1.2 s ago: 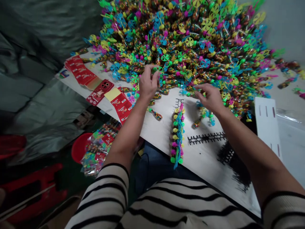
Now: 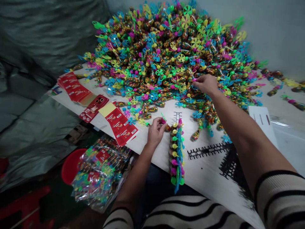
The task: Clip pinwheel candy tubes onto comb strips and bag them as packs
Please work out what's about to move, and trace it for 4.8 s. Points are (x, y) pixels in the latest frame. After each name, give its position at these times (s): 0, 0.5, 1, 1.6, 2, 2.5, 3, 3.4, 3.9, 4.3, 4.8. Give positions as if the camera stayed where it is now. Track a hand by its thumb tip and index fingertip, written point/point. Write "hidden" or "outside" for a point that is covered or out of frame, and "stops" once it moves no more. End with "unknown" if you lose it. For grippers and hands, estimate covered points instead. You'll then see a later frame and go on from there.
green pinwheel candy tube: (165, 125) (168, 125) (175, 122) (175, 121) (175, 121) hidden hidden hidden hidden hidden hidden
pink-capped pinwheel candy tube: hidden hidden hidden hidden (206, 82) (184, 122) (184, 125) (184, 125) (184, 125) (184, 125) hidden
blue pinwheel candy tube with yellow cap: hidden hidden hidden hidden hidden hidden (188, 117) (194, 112) (190, 119) (189, 118) (185, 120)
green-capped pinwheel candy tube: hidden hidden hidden hidden hidden hidden hidden (185, 104) (176, 109) (177, 113) (177, 113)
left hand: (166, 124)/(163, 121) (169, 125)/(169, 119) (172, 123)/(176, 118) (174, 123)/(176, 119) (172, 125)/(176, 119) (171, 127)/(177, 119) (169, 119)/(174, 112) (187, 109)/(187, 107) (172, 113)/(174, 107) (180, 118)/(181, 119) (179, 118)/(180, 120)
right hand: (195, 83)/(197, 82) (197, 110)/(196, 108) (181, 123)/(182, 126) (196, 95)/(195, 96) (205, 81)/(203, 81) (183, 126)/(182, 126) (194, 117)/(190, 116) (199, 113)/(197, 112) (187, 123)/(186, 120) (186, 124)/(184, 121) (186, 124)/(181, 121)

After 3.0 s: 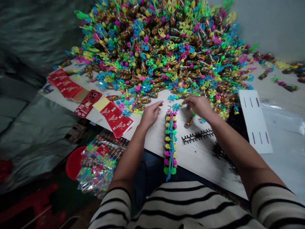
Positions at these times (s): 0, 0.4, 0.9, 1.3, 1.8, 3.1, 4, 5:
blue pinwheel candy tube with yellow cap: (179, 106) (186, 101) (181, 107) (180, 105) (176, 108) hidden hidden hidden
green-capped pinwheel candy tube: hidden (175, 92) (166, 97) (166, 100) (166, 100) (166, 100) (166, 100) hidden
blue pinwheel candy tube: hidden hidden hidden hidden hidden (126, 96) (168, 109) hidden
left hand: (161, 108)/(165, 102) (179, 98)/(179, 96) (164, 102)/(166, 97) (171, 106)/(172, 107) (170, 107)/(171, 108) (125, 98)/(128, 96) (168, 111)/(168, 107) (159, 133)/(161, 128)
right hand: (185, 105)/(181, 104) (190, 100)/(188, 100) (178, 110)/(177, 109) (178, 112)/(176, 109) (177, 111)/(172, 109) (180, 113)/(176, 110) (179, 113)/(176, 110) (243, 129)/(257, 123)

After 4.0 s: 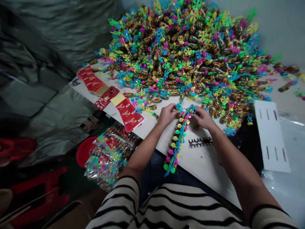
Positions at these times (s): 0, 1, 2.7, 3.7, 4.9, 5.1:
comb strip loaded with candy tubes: (178, 139) (178, 139) (177, 142) (181, 149) stops
white slotted card: (272, 135) (268, 134) (175, 145) hidden hidden hidden
clear plastic bag: hidden hidden hidden (243, 134) (189, 106) (234, 52)
left hand: (178, 112)/(179, 108) (167, 131)/(169, 127) (175, 133)/(168, 119) (211, 153)/(219, 144) (165, 90)/(164, 93) (163, 56)/(160, 66)
right hand: (189, 114)/(187, 111) (256, 140)/(273, 136) (196, 151)/(195, 145) (216, 137)/(209, 136) (221, 116)/(217, 114) unknown

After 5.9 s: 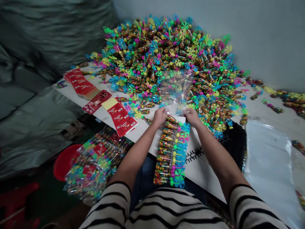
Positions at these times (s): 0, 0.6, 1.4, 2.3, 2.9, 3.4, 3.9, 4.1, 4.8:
comb strip loaded with candy tubes: (172, 153) (172, 153) (172, 153) (162, 142) (170, 135) (171, 136) (168, 132) stops
white slotted card: (179, 119) hidden hidden (173, 134) (216, 131) (242, 130) stops
clear plastic bag: (176, 94) (178, 105) (176, 153) (169, 144) (170, 138) (174, 142) (169, 139) (170, 142) (168, 144)
left hand: (167, 112)/(168, 113) (163, 123)/(163, 126) (152, 176)/(152, 180) unknown
right hand: (183, 112)/(184, 113) (189, 127)/(189, 126) (192, 187)/(193, 191) (172, 180)/(173, 160) unknown

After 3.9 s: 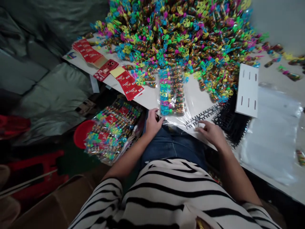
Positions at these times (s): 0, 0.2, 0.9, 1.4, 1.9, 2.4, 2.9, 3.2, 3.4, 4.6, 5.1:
comb strip loaded with candy tubes: (172, 91) (172, 91) (172, 91) (172, 91) (172, 91) (172, 91) (169, 91) (169, 90) (169, 89) (189, 89) (181, 115)
clear plastic bag: (173, 97) (173, 98) (171, 99) (171, 100) (171, 100) (170, 97) (170, 91) (170, 91) (170, 89) (189, 89) (181, 116)
red and yellow sticker sheet: (120, 74) (120, 74) (120, 74) (120, 74) (120, 74) (120, 74) (120, 74) (120, 74) (120, 74) (120, 74) (130, 74)
left hand: (166, 117)/(161, 110) (165, 126)/(164, 128) (165, 132)/(163, 138) (162, 129)/(161, 136) (155, 127)/(156, 131) (161, 120)/(163, 119) (157, 105)/(157, 113) (152, 100)/(152, 101) unknown
right hand: (198, 126)/(200, 121) (191, 126)/(190, 124) (163, 139)/(164, 138) (170, 147)/(173, 150) unknown

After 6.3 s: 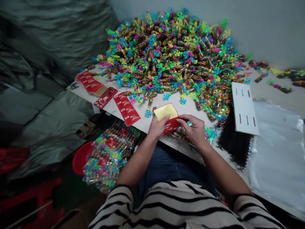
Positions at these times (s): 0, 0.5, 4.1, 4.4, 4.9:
red and yellow sticker sheet: (167, 117) (168, 117) (126, 101) stops
empty black comb strip: (204, 132) (204, 132) (204, 132) (212, 132) (187, 124)
stack of black comb strips: (234, 140) (234, 140) (234, 140) (238, 135) (234, 129)
left hand: (172, 114)/(172, 112) (173, 117)/(172, 115) (218, 146)/(208, 138) (208, 143)/(202, 134) (183, 131)/(182, 129)
right hand: (178, 120)/(177, 118) (179, 121)/(178, 122) outside (250, 157)/(244, 149) (222, 143)/(221, 138)

